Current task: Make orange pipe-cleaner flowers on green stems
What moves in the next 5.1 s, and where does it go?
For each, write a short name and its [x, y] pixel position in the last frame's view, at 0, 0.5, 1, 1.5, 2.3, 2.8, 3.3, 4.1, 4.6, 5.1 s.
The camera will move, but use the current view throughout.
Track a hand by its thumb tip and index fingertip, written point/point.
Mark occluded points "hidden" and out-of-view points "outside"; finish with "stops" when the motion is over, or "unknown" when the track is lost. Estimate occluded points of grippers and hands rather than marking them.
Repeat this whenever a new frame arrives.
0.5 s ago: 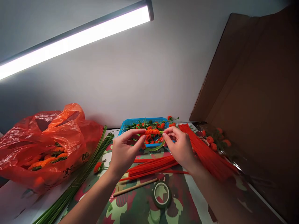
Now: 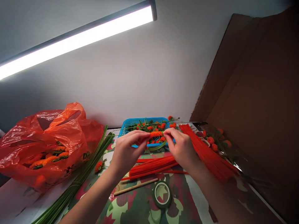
orange pipe-cleaner flower with green stem: [156, 134] [155, 134] [155, 134] [153, 134] [151, 134] [154, 135] [147, 140] [151, 157] [153, 169] [153, 166]
left hand: [148, 139]/[151, 138] [149, 138]/[149, 136] [148, 139]/[150, 137] [147, 137]/[146, 135] [145, 135]/[144, 134] [148, 136]/[148, 135] [144, 132]/[144, 133] [154, 157]/[158, 147] [163, 160]/[160, 176] [162, 158]/[159, 173]
right hand: [167, 135]/[163, 137] [163, 135]/[163, 133] [161, 137]/[160, 136] [160, 137]/[160, 135] [157, 138]/[157, 134] [161, 136]/[161, 136] [161, 144]/[166, 154] [162, 153]/[171, 160] [160, 148]/[172, 154] [166, 140]/[178, 146]

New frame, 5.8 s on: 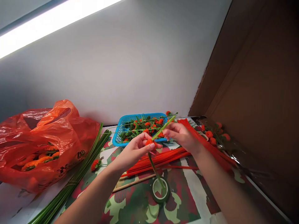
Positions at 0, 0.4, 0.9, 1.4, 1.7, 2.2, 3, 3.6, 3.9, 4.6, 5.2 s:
orange pipe-cleaner flower with green stem: [149, 144] [151, 138] [150, 139] [151, 143] [152, 137] [153, 146] [154, 150] [156, 153] [156, 153] [150, 142] [151, 144]
left hand: [157, 144]/[152, 145] [150, 135]/[150, 135] [150, 138]/[148, 138] [153, 145]/[152, 145] [152, 139]/[150, 135] [154, 144]/[154, 144] [157, 144]/[154, 157] [159, 147]/[159, 159] [160, 146]/[159, 158] [154, 138]/[156, 142] [157, 142]/[155, 149]
right hand: [163, 131]/[164, 135] [150, 142]/[152, 138] [155, 139]/[152, 139] [154, 141]/[148, 142] [154, 137]/[153, 135] [152, 141]/[152, 144] [151, 135]/[149, 138] [153, 132]/[152, 135] [154, 131]/[154, 135] [158, 128]/[156, 131] [156, 131]/[155, 133]

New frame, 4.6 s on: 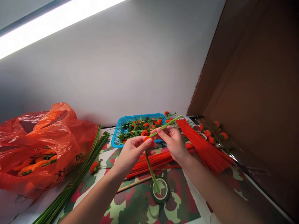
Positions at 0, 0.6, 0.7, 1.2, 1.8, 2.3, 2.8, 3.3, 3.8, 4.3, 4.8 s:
orange pipe-cleaner flower with green stem: [149, 142] [149, 145] [149, 144] [143, 137] [149, 146] [156, 151] [155, 148] [154, 149] [147, 145] [148, 145] [149, 145]
left hand: [153, 139]/[155, 143] [156, 143]/[154, 150] [156, 142]/[155, 150] [147, 134]/[147, 132] [154, 140]/[154, 146] [161, 147]/[160, 154] [159, 143]/[159, 148] [155, 141]/[159, 146] [149, 136]/[150, 138] [149, 136]/[150, 139] [153, 138]/[153, 144]
right hand: [157, 128]/[154, 132] [154, 131]/[153, 133] [155, 131]/[155, 133] [145, 147]/[152, 153] [151, 133]/[152, 139] [160, 127]/[161, 130] [161, 125]/[161, 128] [156, 130]/[158, 132] [161, 127]/[161, 128] [168, 126]/[171, 138] [160, 132]/[162, 140]

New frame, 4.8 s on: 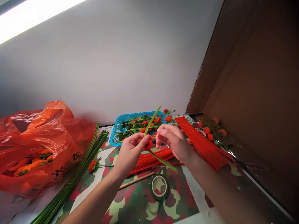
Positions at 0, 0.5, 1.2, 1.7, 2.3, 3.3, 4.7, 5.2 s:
orange pipe-cleaner flower with green stem: [148, 143] [147, 143] [152, 149] [156, 151] [157, 153] [166, 142] [150, 141] [149, 142]
left hand: [152, 136]/[152, 142] [150, 134]/[151, 140] [156, 139]/[157, 148] [161, 145]/[160, 154] [163, 147]/[162, 154] [159, 142]/[159, 148] [153, 139]/[152, 147] [152, 142]/[154, 147]
right hand: [158, 129]/[161, 138] [162, 124]/[165, 131] [153, 128]/[150, 133] [156, 125]/[153, 130] [161, 121]/[158, 126] [174, 113]/[170, 115] [151, 133]/[151, 137] [151, 136]/[153, 141]

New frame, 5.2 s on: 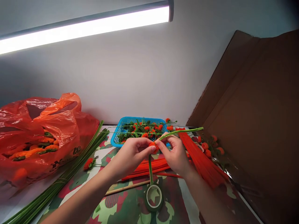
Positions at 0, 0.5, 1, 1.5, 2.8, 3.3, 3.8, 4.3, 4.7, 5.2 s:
orange pipe-cleaner flower with green stem: [153, 147] [154, 148] [153, 154] [159, 142] [159, 147] [158, 143] [159, 145] [162, 146] [155, 142] [151, 140]
left hand: [157, 147]/[157, 153] [158, 148]/[156, 154] [157, 151]/[156, 160] [157, 145]/[152, 154] [160, 153]/[159, 147] [157, 147]/[153, 139] [159, 150]/[158, 150] [151, 136]/[152, 145] [153, 141]/[151, 136] [148, 135]/[147, 138]
right hand: [156, 141]/[157, 147] [159, 138]/[158, 142] [156, 147]/[156, 148] [164, 137]/[163, 138] [163, 138]/[162, 141] [163, 137]/[163, 136] [163, 137]/[163, 137] [168, 142]/[168, 144] [160, 151]/[159, 156] [159, 142]/[160, 142]

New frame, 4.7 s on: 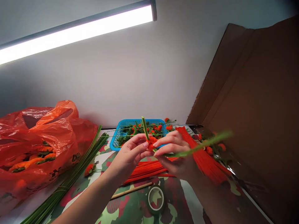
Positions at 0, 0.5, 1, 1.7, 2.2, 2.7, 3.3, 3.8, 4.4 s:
left hand: [150, 143]/[148, 138] [145, 138]/[144, 140] [146, 139]/[145, 138] [150, 143]/[150, 142] [147, 141]/[146, 143] [150, 142]/[147, 148] [146, 139]/[146, 146] [151, 146]/[149, 152] [147, 142]/[148, 145]
right hand: [157, 153]/[155, 159] [156, 144]/[158, 144] [157, 140]/[161, 141] [159, 143]/[160, 140] [156, 147]/[158, 144] [159, 148]/[160, 146] [159, 148]/[159, 151] [158, 150]/[157, 152] [155, 145]/[154, 146]

